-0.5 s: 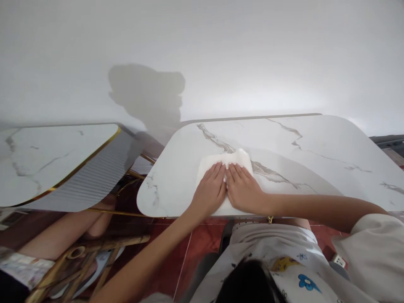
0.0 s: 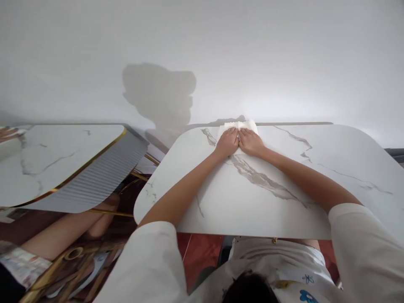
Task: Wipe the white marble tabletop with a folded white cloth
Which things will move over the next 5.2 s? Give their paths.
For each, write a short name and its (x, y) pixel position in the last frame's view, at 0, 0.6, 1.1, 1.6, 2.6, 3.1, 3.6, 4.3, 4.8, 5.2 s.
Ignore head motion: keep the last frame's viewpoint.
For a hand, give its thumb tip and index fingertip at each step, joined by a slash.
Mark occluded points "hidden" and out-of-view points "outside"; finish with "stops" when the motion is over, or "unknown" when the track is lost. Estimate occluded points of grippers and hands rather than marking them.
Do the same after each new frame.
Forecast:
folded white cloth: (238, 136) (246, 128) (242, 155) (250, 197) (250, 130) (265, 129) (269, 155) (295, 191) (274, 143) (270, 126)
left hand: (237, 137)/(239, 130) (244, 131)/(246, 123) (240, 160)/(242, 148) (250, 213)/(252, 188) (250, 134)/(252, 132) (264, 134)/(265, 129) (269, 162)/(269, 149) (299, 207)/(294, 183) (275, 148)/(275, 140) (270, 129)/(271, 125)
right hand: (240, 140)/(239, 131) (247, 132)/(247, 124) (243, 164)/(243, 150) (254, 217)/(248, 193) (253, 135)/(250, 129) (267, 135)/(265, 128) (273, 164)/(271, 150) (302, 209)/(294, 186) (277, 151)/(274, 140) (273, 131)/(270, 124)

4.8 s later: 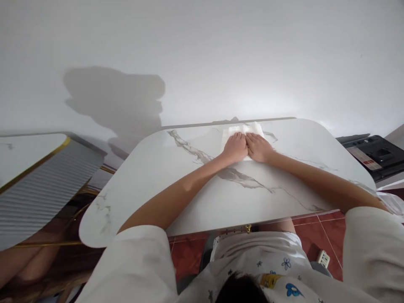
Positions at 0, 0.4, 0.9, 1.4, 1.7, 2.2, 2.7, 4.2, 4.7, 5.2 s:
folded white cloth: (244, 139) (240, 123) (258, 135) (259, 183) (280, 186) (259, 147) (251, 124) (285, 180) (276, 142) (264, 124)
left hand: (244, 143)/(245, 136) (240, 126)/(242, 123) (258, 138)/(257, 129) (265, 194)/(261, 174) (286, 201)/(280, 178) (264, 152)/(261, 143) (253, 126)/(251, 122) (288, 192)/(288, 170) (277, 144)/(277, 137) (267, 125)/(265, 120)
right hand: (246, 146)/(244, 136) (243, 128)/(240, 122) (260, 140)/(257, 131) (270, 197)/(260, 177) (289, 204)/(280, 181) (266, 153)/(261, 142) (255, 127)/(252, 121) (295, 194)/(284, 173) (280, 148)/(275, 138) (269, 126)/(265, 120)

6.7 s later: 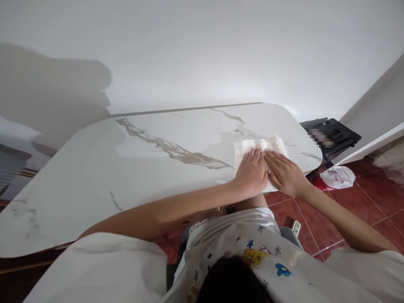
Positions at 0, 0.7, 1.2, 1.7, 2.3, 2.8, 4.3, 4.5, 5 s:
folded white cloth: (261, 160) (255, 119) (245, 105) (257, 111) (264, 136) (289, 154) (267, 105) (281, 112) (305, 138)
left hand: (266, 168)/(263, 153) (258, 122)/(257, 115) (251, 107)/(249, 102) (262, 115)/(259, 107) (270, 144)/(266, 131) (297, 163)/(291, 145) (276, 108)/(270, 100) (288, 115)/(282, 106) (314, 144)/(307, 131)
right hand: (268, 171)/(261, 155) (259, 123)/(255, 116) (250, 107)/(246, 103) (263, 116)/(258, 109) (271, 145)/(264, 132) (297, 163)/(289, 147) (275, 108)/(270, 102) (288, 114)/(282, 108) (314, 144)/(306, 134)

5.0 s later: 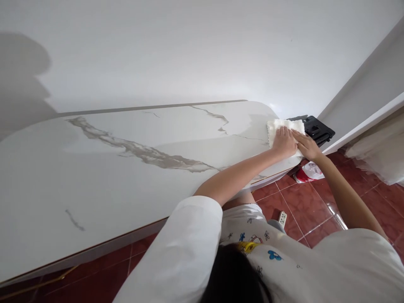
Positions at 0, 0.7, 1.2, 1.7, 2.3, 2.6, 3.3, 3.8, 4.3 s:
folded white cloth: (287, 136) (235, 165) (55, 225) outside (19, 136) (35, 119) (92, 130) (43, 202) (105, 193)
left hand: (294, 142)/(289, 129) (240, 175)/(238, 157) (31, 248)/(68, 204) outside outside/(26, 131) (18, 125)/(43, 116) (76, 132)/(94, 124) (25, 203)/(48, 180) (95, 199)/(111, 177)
right hand: (295, 141)/(288, 132) (239, 176)/(233, 159) (35, 254)/(51, 215) outside outside/(9, 135) (27, 129)/(38, 120) (84, 137)/(90, 128) (29, 222)/(41, 193) (102, 215)/(103, 188)

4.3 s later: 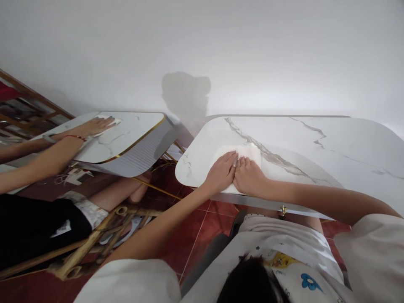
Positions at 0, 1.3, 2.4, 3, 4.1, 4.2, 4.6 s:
folded white cloth: (237, 163) (261, 117) (256, 170) (274, 142) (289, 122) (290, 125) (291, 142)
left hand: (234, 165)/(240, 155) (260, 117)/(263, 116) (255, 174)/(259, 161) (274, 143)/(275, 136) (289, 123)/(291, 120) (290, 125)/(292, 122) (293, 145)/(292, 136)
right hand: (235, 175)/(236, 160) (261, 121)/(261, 117) (256, 184)/(257, 166) (276, 148)/(274, 140) (293, 125)/(289, 122) (294, 128)/(290, 125) (297, 148)/(291, 141)

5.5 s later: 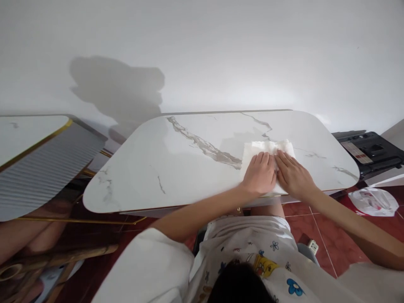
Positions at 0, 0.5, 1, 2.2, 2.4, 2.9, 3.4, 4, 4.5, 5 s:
folded white cloth: (270, 162) (250, 124) (256, 114) (256, 165) (261, 168) (277, 145) (256, 119) (263, 113) (273, 125) (280, 150)
left hand: (274, 169)/(274, 158) (248, 125)/(253, 125) (256, 114)/(258, 114) (258, 168)/(260, 159) (266, 175)/(266, 163) (282, 148)/(281, 145) (259, 121)/(260, 120) (267, 115)/(267, 114) (279, 127)/(277, 126) (286, 155)/(284, 149)
right hand: (277, 168)/(271, 155) (257, 124)/(252, 123) (263, 114)/(258, 113) (262, 170)/(258, 155) (268, 176)/(261, 161) (285, 148)/(276, 141) (262, 119)/(257, 119) (270, 114)/(264, 113) (281, 127)/(273, 121) (289, 155)/(280, 144)

